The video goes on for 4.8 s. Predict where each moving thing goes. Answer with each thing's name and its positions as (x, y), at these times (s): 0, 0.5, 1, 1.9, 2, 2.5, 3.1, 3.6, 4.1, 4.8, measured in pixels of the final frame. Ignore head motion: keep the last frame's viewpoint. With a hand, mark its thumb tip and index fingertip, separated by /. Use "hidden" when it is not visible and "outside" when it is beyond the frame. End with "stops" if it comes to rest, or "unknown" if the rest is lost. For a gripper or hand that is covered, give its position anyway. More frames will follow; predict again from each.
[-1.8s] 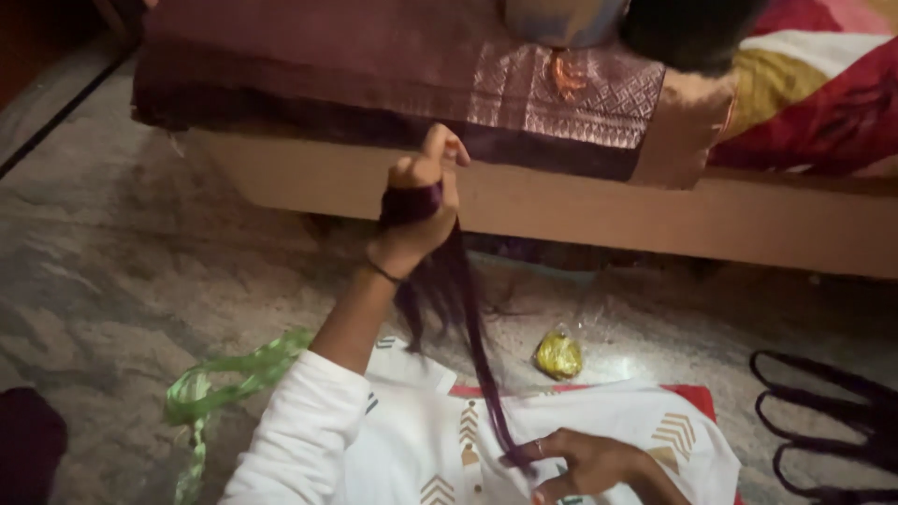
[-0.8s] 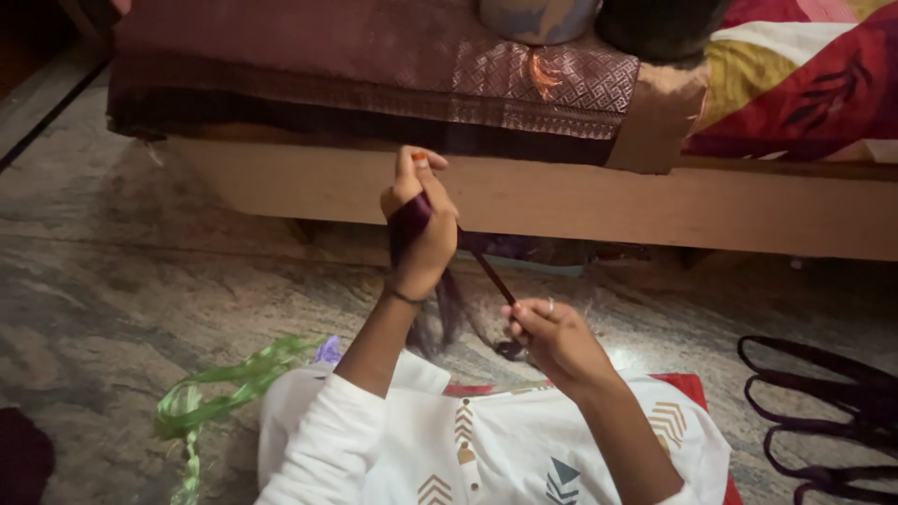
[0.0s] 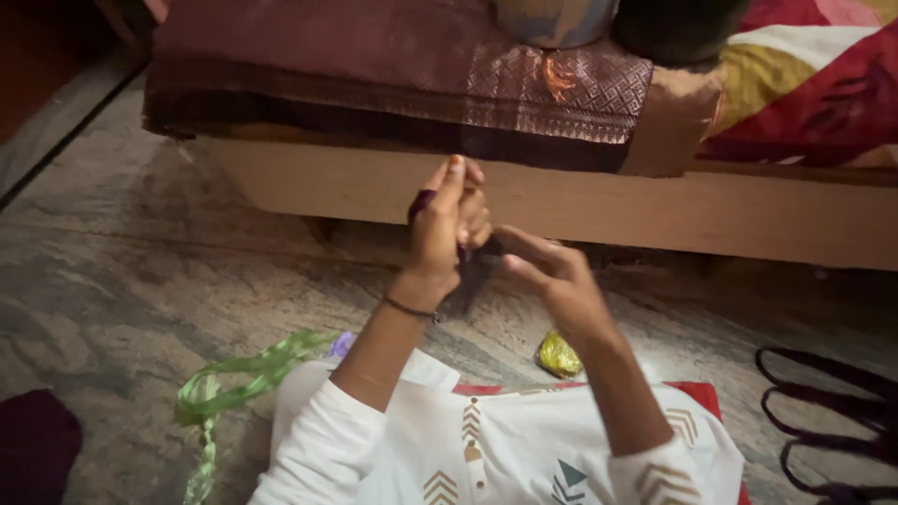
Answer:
bundle of dark purple thread: (467, 260) (452, 271) (491, 220) (496, 204) (496, 205) (490, 207) (488, 210) (476, 214) (473, 215) (451, 206)
left hand: (451, 160)/(474, 181) (455, 160)/(470, 182) (543, 151)/(541, 149) (540, 132)/(548, 164) (537, 136)/(543, 165) (516, 137)/(521, 162) (506, 138)/(531, 164) (497, 144)/(510, 170) (501, 149)/(525, 179) (502, 131)/(518, 156)
right hand: (507, 260)/(500, 230) (580, 327)/(576, 334) (519, 251)/(512, 237) (539, 246)/(537, 243) (536, 241)/(561, 251) (539, 235)/(555, 243) (546, 235)/(544, 231) (551, 224)/(533, 215) (566, 243)/(550, 248) (631, 348)/(604, 335)

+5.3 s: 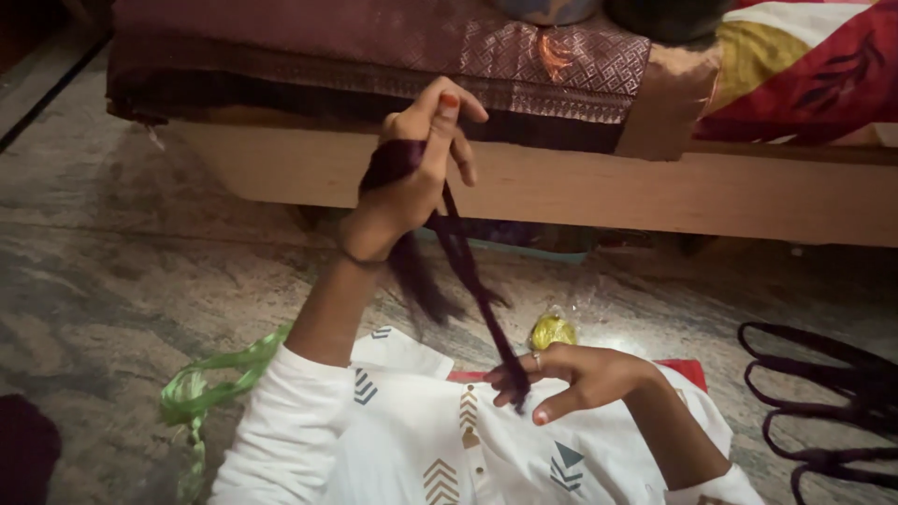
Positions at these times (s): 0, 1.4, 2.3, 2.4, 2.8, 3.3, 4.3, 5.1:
bundle of dark purple thread: (417, 196) (403, 247) (458, 264) (454, 259) (457, 239) (474, 225) (472, 224) (408, 203)
left hand: (449, 91)/(478, 116) (416, 191)/(429, 185) (487, 206)/(495, 204) (484, 202)/(492, 196) (492, 188)/(510, 175) (509, 157)/(518, 175) (499, 156)/(521, 185) (449, 114)/(454, 136)
right hand: (534, 429)/(490, 382) (508, 309)/(505, 311) (490, 281)/(486, 268) (488, 272)/(487, 269) (503, 259)/(504, 252) (519, 251)/(518, 245) (536, 246)/(527, 251) (604, 444)/(561, 423)

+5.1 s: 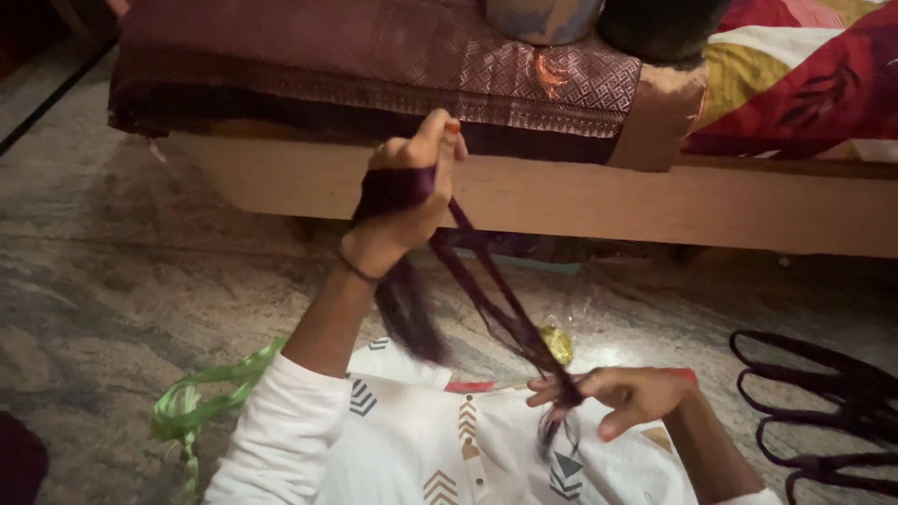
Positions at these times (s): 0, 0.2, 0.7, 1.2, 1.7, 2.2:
bundle of dark purple thread: (411, 210) (413, 220) (439, 247) (419, 233) (437, 267) (465, 280)
left hand: (452, 125)/(456, 146) (439, 153)/(452, 148) (487, 195)/(484, 191) (417, 155)/(430, 154) (452, 195)/(466, 190) (493, 217)/(507, 222)
right hand: (604, 446)/(562, 427) (576, 446)/(551, 419) (482, 271)/(467, 269) (561, 348)/(553, 354) (617, 384)/(621, 370) (508, 301)/(493, 301)

